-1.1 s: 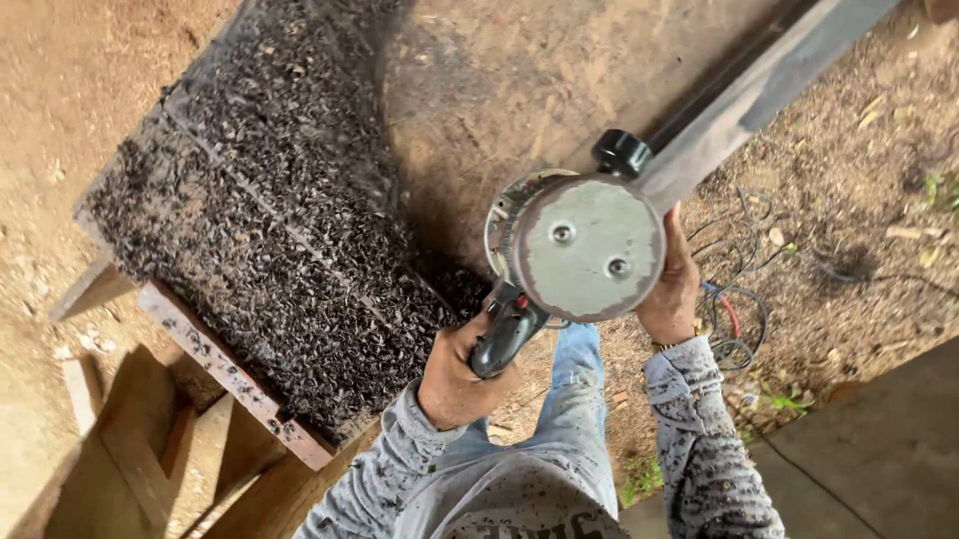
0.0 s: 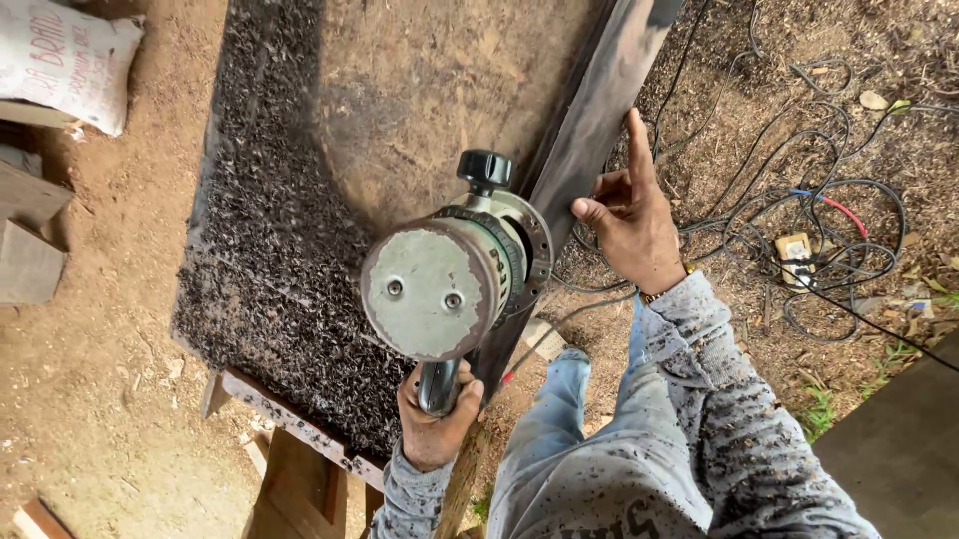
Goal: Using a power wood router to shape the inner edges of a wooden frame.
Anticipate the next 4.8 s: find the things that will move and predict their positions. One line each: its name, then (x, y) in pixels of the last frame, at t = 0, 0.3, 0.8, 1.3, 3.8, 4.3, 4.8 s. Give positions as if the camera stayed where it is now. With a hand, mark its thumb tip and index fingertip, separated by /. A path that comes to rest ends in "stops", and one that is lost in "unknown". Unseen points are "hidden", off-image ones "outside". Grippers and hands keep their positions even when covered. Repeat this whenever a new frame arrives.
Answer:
green and silver power router: (450, 280) (435, 303) (413, 340) (405, 357) (502, 329) (361, 414) (314, 419)
left hand: (477, 388)/(468, 373) (466, 405)/(453, 394) (454, 433)/(438, 412) (440, 447)/(424, 426) (526, 422)/(496, 381) (380, 520)/(360, 494) (357, 494)/(324, 459)
right hand: (574, 210)/(638, 114) (572, 211)/(637, 113) (573, 210)/(633, 117) (571, 205)/(631, 115) (423, 266)/(409, 255) (290, 356)/(293, 346) (255, 372)/(259, 357)

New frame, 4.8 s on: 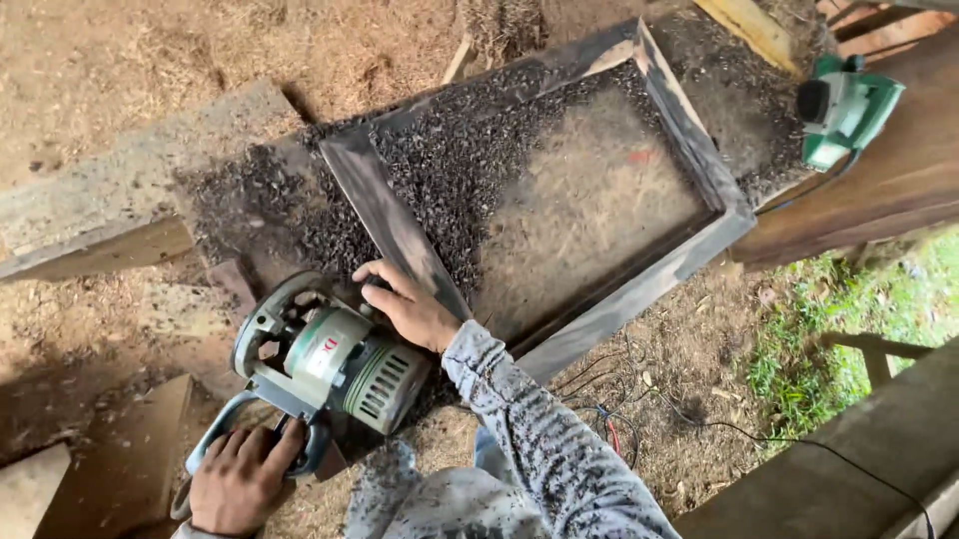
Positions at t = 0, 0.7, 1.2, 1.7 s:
green and silver power router: (322, 367) (331, 333) (334, 337) (321, 344)
dark rectangular wooden frame: (547, 202) (535, 209) (578, 187) (661, 169)
left hand: (288, 470)/(301, 412) (282, 419)/(302, 382) (299, 425)/(307, 376) (410, 445)/(444, 437)
right hand: (367, 295)/(359, 284) (441, 363)/(480, 304) (540, 350)/(566, 289) (689, 350)/(693, 277)

